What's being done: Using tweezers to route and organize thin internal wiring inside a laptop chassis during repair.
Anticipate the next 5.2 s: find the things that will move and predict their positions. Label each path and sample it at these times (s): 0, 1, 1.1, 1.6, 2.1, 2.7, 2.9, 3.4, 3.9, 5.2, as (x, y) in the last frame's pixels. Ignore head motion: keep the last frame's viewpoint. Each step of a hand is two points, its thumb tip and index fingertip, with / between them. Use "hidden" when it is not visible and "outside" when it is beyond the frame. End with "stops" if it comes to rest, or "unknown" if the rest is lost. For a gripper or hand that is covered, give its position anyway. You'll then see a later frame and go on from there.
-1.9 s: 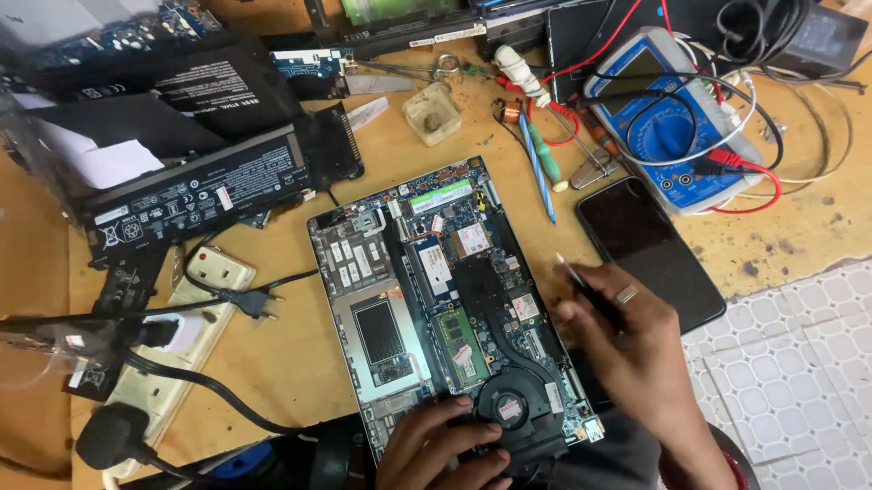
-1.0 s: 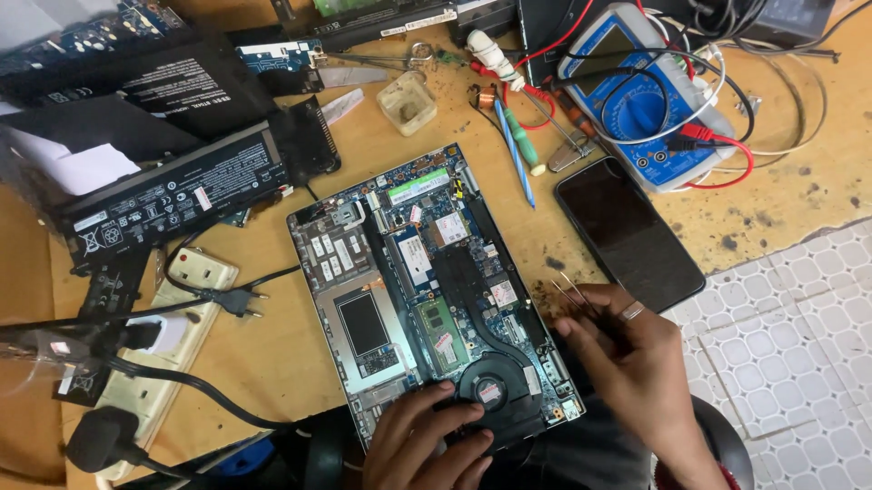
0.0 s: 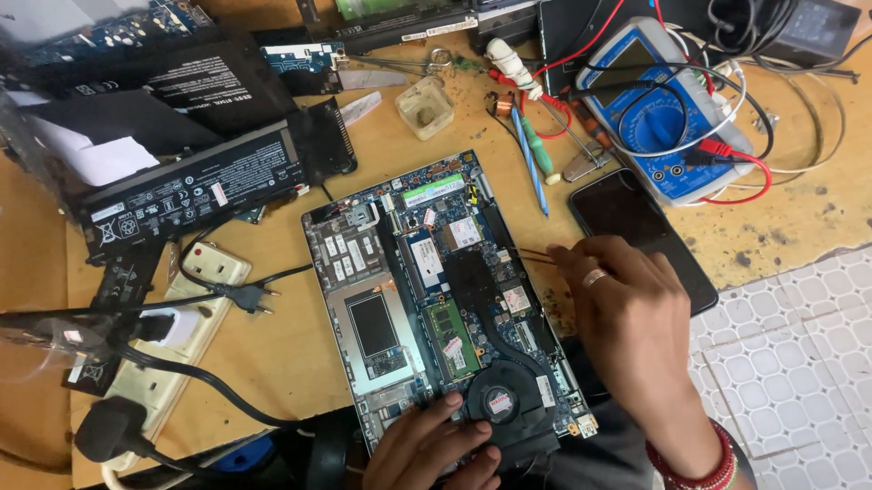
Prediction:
black metal tweezers: (565, 263) (544, 254) (544, 255) (542, 260) (507, 245) (549, 314) (629, 380) (673, 394) (523, 466) hidden
left hand: (498, 484)/(504, 455) (499, 484)/(496, 456) (499, 482)/(497, 457) (504, 459)/(501, 440) (505, 461)/(494, 448) (478, 483)/(464, 427) (439, 469)/(406, 399) (440, 454)/(432, 443) (426, 445)/(425, 448) (384, 473)/(372, 436)
right hand: (565, 258)/(559, 258) (564, 258)/(546, 246) (560, 260)/(545, 247) (558, 270)/(546, 251) (513, 245)/(491, 229) (553, 318)/(540, 300) (612, 379)/(610, 352) (671, 414)/(673, 391) (528, 479)/(510, 455) outside/(440, 457)

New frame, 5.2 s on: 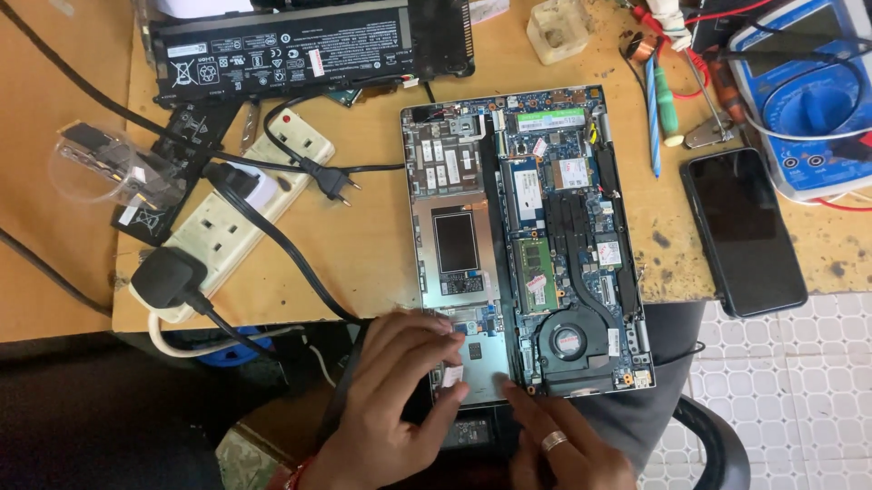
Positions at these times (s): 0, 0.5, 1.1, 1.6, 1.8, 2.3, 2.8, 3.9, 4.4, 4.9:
black metal tweezers: hidden hidden hidden hidden hidden (661, 388) (687, 393) (737, 451) (730, 455) (720, 443)
left hand: (470, 379)/(463, 342) (482, 378)/(481, 352) (477, 374)/(479, 351) (473, 372)/(478, 349) (477, 373)/(478, 349) (540, 415)/(543, 381) (553, 409)/(571, 372) (577, 402)/(573, 401) stops
right hand: (535, 433)/(501, 382) (513, 415)/(495, 372) (510, 405)/(491, 361) (505, 394)/(489, 359) (502, 397)/(482, 366) (661, 422)/(662, 379) (680, 397)/(687, 375) (704, 452)/(726, 433) (683, 421)/(684, 421) (667, 412)/(672, 408)

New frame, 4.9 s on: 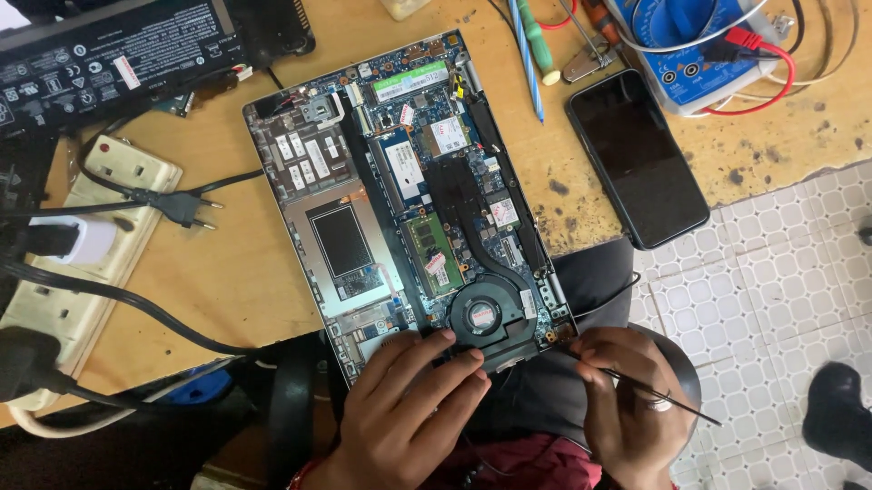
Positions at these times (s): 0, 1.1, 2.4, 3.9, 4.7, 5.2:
black metal tweezers: (638, 385) (646, 364) (643, 338) (653, 350) (626, 337) (623, 336)
right hand: (585, 366)/(592, 359) (600, 352)/(599, 349) (604, 343)/(603, 339) (589, 327)/(603, 324) (577, 319)/(574, 315) (573, 318)/(576, 316)

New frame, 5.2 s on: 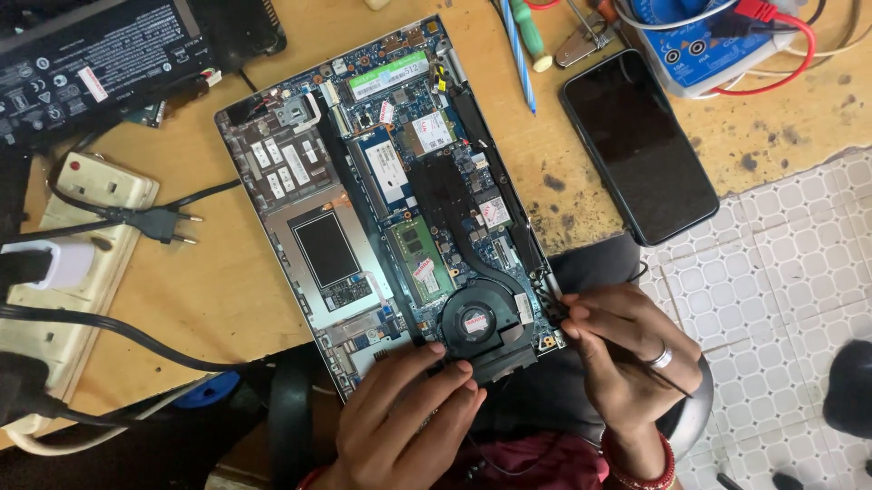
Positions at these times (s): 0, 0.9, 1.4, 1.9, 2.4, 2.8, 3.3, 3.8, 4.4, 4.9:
black metal tweezers: (621, 347) (664, 342) (632, 272) (622, 254) (638, 259) (629, 250) (625, 286) (633, 259) (647, 249) (654, 235)
left hand: (487, 391)/(475, 391) (487, 387)/(475, 385) (493, 388)/(478, 385) (496, 390)/(481, 385) (496, 390)/(478, 385) (498, 396)/(478, 386) (499, 396)/(475, 389) (478, 397)/(467, 361) (470, 412)/(446, 350) (457, 409)/(447, 355)
right hand: (568, 327)/(572, 325) (609, 305)/(609, 307) (573, 267)/(588, 255) (561, 253)/(575, 245) (572, 256)/(591, 247) (565, 253)/(580, 240) (560, 268)/(572, 271) (565, 253)/(584, 242) (593, 241)/(593, 240) (600, 245)/(612, 232)

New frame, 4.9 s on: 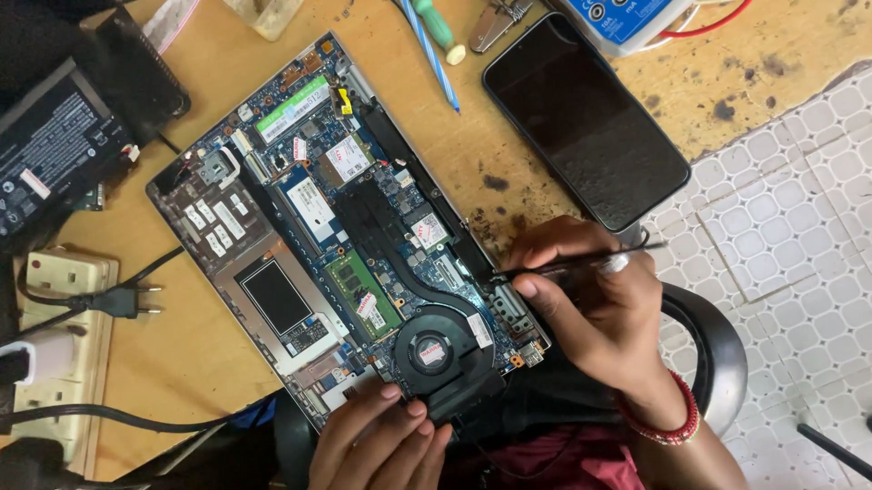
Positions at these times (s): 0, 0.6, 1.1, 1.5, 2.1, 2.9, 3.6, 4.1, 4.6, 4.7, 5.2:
black metal tweezers: (578, 261) (579, 349) (565, 380) (579, 355) (590, 345) (571, 361) (577, 360) (584, 356) (597, 354) (595, 354) (577, 373)
left hand: (429, 450)/(414, 395) (451, 436)/(431, 421) (467, 432)/(440, 428) (456, 436)/(450, 419) (466, 427)/(480, 425) (469, 426)/(478, 427) (479, 434)/(475, 430) (479, 419)/(488, 396) stops
right hand: (520, 280)/(533, 263) (516, 337)/(527, 334) (526, 356)/(512, 348) (530, 329)/(527, 331) (532, 340)/(529, 326) (528, 339)/(515, 336) (534, 332)/(543, 342) (541, 329)/(547, 341) (544, 338)/(557, 324) (542, 335)/(552, 321) (530, 342)/(534, 341)

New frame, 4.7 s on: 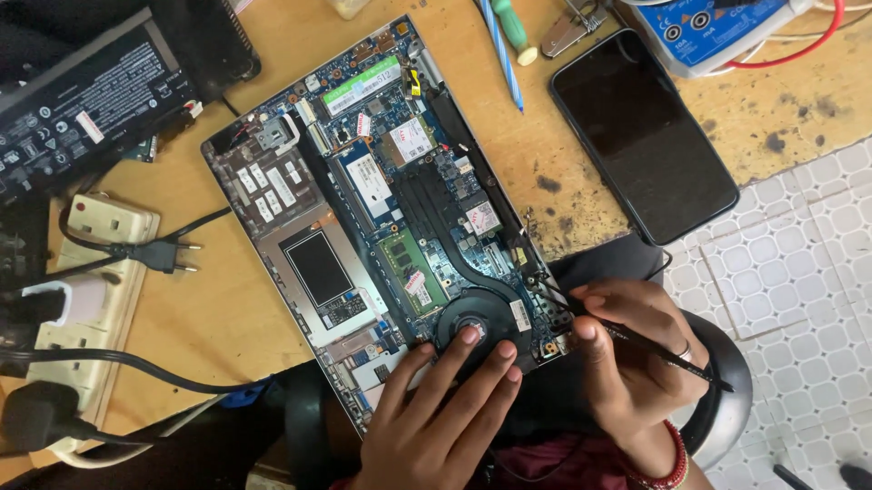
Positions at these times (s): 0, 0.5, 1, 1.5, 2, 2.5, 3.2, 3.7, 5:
black metal tweezers: (638, 340) (619, 356) (618, 363) (612, 357) (613, 292) (592, 292) (599, 285) (619, 292) (592, 349)
left hand: (514, 397)/(520, 374) (513, 400)/(519, 377) (517, 413)/(534, 363) (523, 413)/(534, 359) (522, 416)/(534, 362) (525, 420)/(535, 363) (513, 408)/(536, 352) (508, 403)/(531, 350) (503, 412)/(499, 367)
right hand: (587, 318)/(596, 307) (575, 323)/(576, 324) (584, 333)/(591, 335) (588, 341)/(597, 338) (530, 295)/(553, 223) (521, 285)/(538, 289) (540, 289)/(541, 289) (552, 304)/(548, 283) (554, 339)/(561, 287)

